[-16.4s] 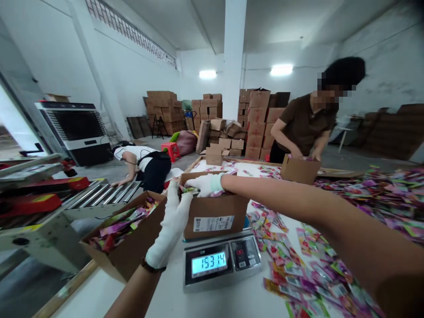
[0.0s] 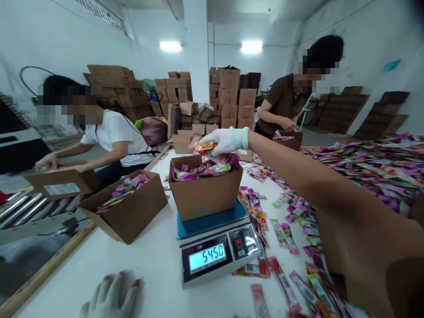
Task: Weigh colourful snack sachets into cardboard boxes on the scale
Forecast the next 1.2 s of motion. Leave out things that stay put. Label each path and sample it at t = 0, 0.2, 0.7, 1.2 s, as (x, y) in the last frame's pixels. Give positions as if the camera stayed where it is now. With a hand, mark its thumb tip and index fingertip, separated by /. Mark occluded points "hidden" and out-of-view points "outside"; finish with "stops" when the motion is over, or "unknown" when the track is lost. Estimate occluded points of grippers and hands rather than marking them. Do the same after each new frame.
small handful of colourful sachets: (203, 147) (229, 128) (254, 125) (267, 176)
left hand: (131, 285)/(122, 275) (132, 283)/(123, 275) (135, 247)/(125, 234) (191, 173)/(185, 155)
right hand: (211, 155)/(200, 148) (225, 137)/(218, 131) (241, 138)/(245, 135) (260, 167)/(257, 158)

